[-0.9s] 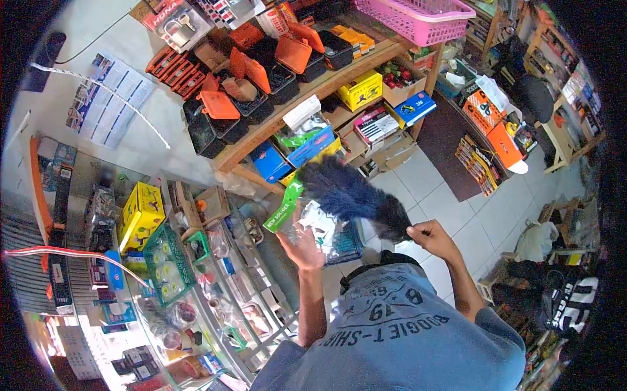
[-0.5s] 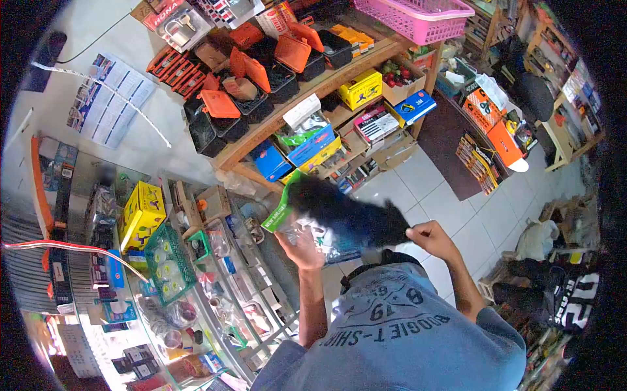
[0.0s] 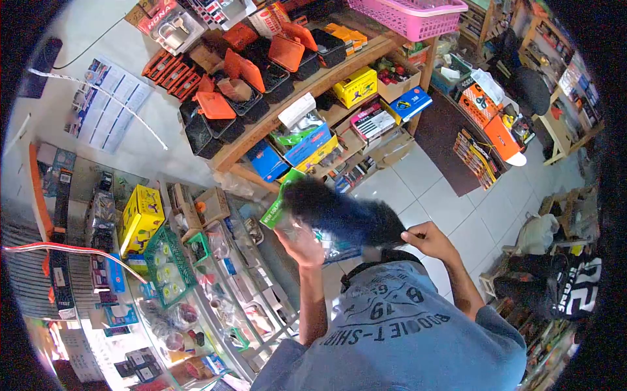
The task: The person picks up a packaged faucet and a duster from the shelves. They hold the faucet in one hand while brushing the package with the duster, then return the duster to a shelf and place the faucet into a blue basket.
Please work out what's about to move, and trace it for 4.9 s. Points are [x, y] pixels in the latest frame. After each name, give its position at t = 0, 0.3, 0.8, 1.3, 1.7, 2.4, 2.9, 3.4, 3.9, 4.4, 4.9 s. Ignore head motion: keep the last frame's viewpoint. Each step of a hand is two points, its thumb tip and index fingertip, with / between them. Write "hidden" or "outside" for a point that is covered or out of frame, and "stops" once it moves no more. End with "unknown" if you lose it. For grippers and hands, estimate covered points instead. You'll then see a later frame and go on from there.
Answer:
white faucet in clear bag with green header: [292, 223] [277, 218] [297, 197] [280, 225] [289, 206] [285, 191] [331, 212] [349, 224] [352, 213] [299, 218] [307, 195]
dark blue feather duster: [345, 215] [338, 220] [329, 235] [333, 222] [333, 246] [332, 232] [373, 139] [333, 142] [290, 251] [353, 218] [353, 238]
left hand: [273, 229]/[288, 205] [275, 228]/[293, 207] [276, 242]/[290, 211] [283, 232]/[279, 208] [261, 229]/[281, 197] [260, 230]/[276, 200] [289, 223]/[326, 195] [313, 218]/[341, 204] [341, 238]/[355, 218] [281, 213]/[298, 188] [303, 218]/[299, 184]
right hand: [403, 235]/[419, 245] [400, 240]/[412, 248] [390, 244]/[403, 252] [388, 247]/[396, 254] [391, 252]/[404, 256] [395, 242]/[412, 248] [401, 203]/[402, 216] [380, 214]/[378, 209] [357, 266]/[354, 250] [410, 246]/[404, 234] [417, 249]/[410, 240]

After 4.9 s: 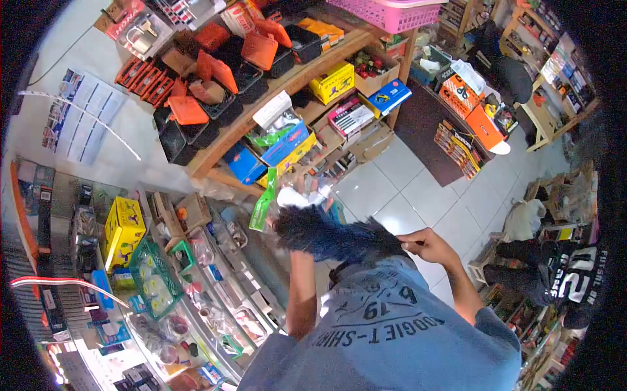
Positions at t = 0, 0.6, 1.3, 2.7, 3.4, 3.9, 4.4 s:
white faucet in clear bag with green header: [286, 198] [293, 210] [297, 216] [310, 217] [275, 195] [265, 197] [282, 222]
dark blue feather duster: [337, 239] [347, 197] [337, 194] [344, 192] [323, 225] [308, 238] [316, 191]
left hand: [284, 223]/[277, 187] [265, 208]/[283, 189] [280, 208]/[290, 196] [286, 205]/[297, 199] [263, 210]/[265, 186] [251, 221]/[264, 193] [260, 221]/[271, 203]
right hand: [404, 246]/[396, 237] [406, 230]/[400, 221] [403, 217]/[396, 206] [409, 225]/[402, 214] [393, 246]/[386, 236] [375, 257]/[371, 251] [386, 225]/[378, 215]

